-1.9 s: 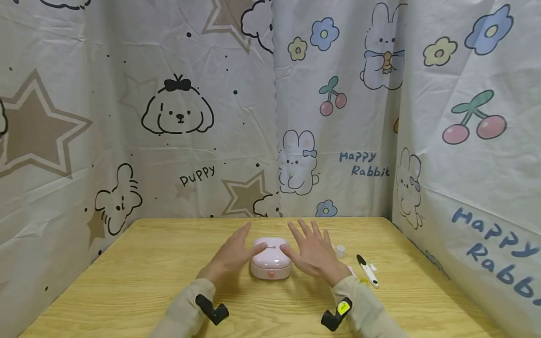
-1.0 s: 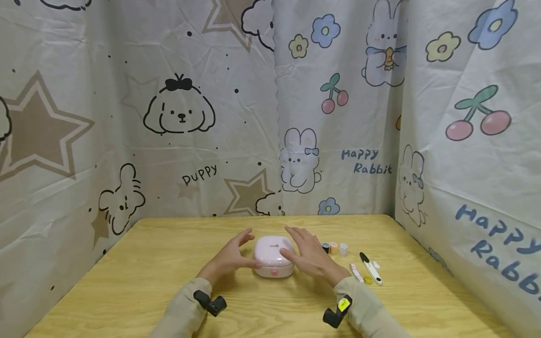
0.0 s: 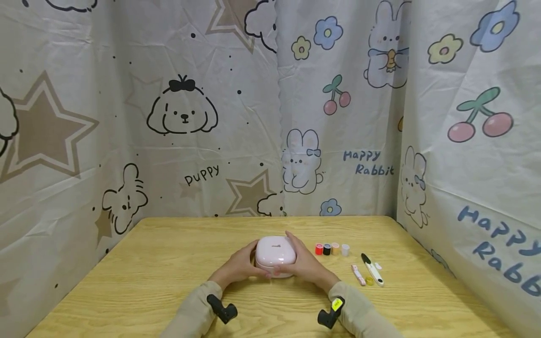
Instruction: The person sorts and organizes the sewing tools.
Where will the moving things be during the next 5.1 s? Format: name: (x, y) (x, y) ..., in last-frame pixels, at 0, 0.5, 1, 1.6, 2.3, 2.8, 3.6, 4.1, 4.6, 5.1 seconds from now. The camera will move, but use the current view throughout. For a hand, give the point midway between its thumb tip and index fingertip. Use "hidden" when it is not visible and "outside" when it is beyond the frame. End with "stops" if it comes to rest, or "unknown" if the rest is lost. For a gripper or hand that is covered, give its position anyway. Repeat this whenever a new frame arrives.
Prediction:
right hand: (279, 246) (275, 249) (274, 249) (275, 247) (275, 243) (277, 241) (278, 237) (279, 234) stops

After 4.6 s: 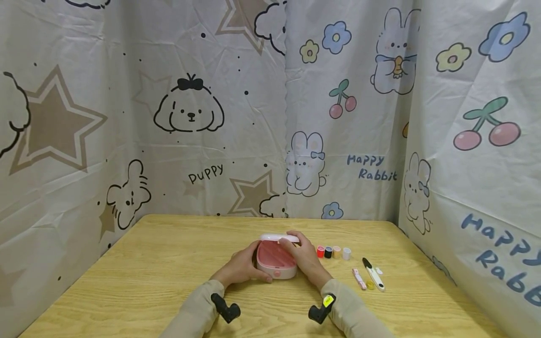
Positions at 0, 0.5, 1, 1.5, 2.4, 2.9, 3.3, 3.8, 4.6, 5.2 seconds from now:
right hand: (282, 234) (283, 232) (284, 231) (285, 229) (286, 229) (285, 229) (285, 230) (288, 227) (290, 222) (290, 221)

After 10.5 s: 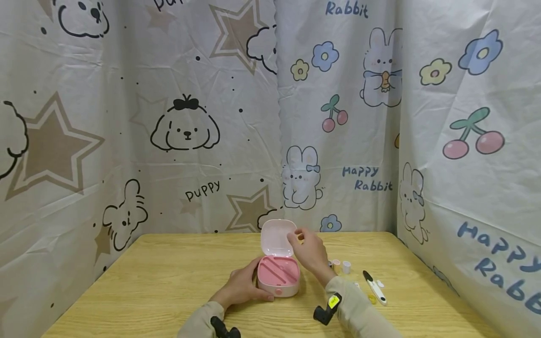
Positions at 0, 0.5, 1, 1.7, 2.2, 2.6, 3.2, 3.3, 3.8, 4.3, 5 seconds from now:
right hand: (291, 232) (274, 246) (272, 254) (272, 261) (271, 265) (271, 267) (272, 267) (272, 267) (273, 265) (273, 264) (275, 260)

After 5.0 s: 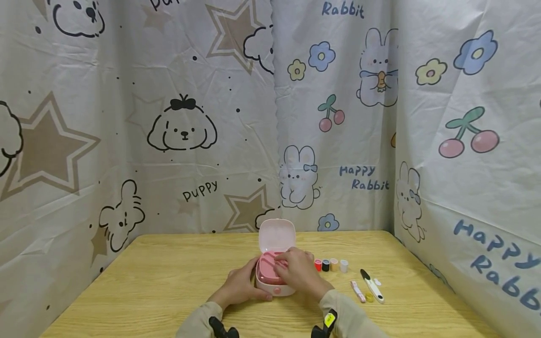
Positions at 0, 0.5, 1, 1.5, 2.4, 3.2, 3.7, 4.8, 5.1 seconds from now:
pink divided insert tray: (277, 266) (279, 265) (283, 263) (288, 263) (294, 264) (304, 268) (309, 270) (318, 275) (318, 276)
right hand: (273, 260) (276, 259) (280, 258) (284, 256) (290, 257) (300, 261) (304, 261) (313, 266) (313, 268)

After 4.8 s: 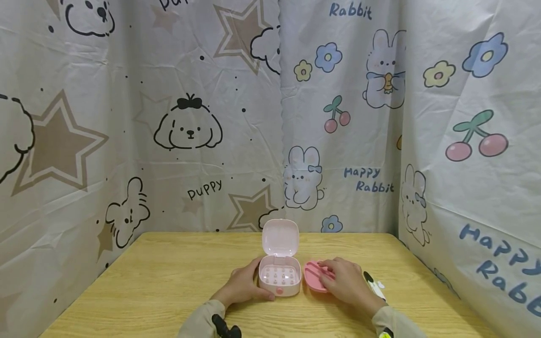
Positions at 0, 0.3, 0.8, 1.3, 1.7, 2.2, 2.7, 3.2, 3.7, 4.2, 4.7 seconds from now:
pink divided insert tray: (321, 276) (321, 277) (321, 278) (321, 279) (321, 281) (322, 285) stops
right hand: (316, 267) (316, 268) (317, 269) (316, 270) (317, 273) (316, 276) stops

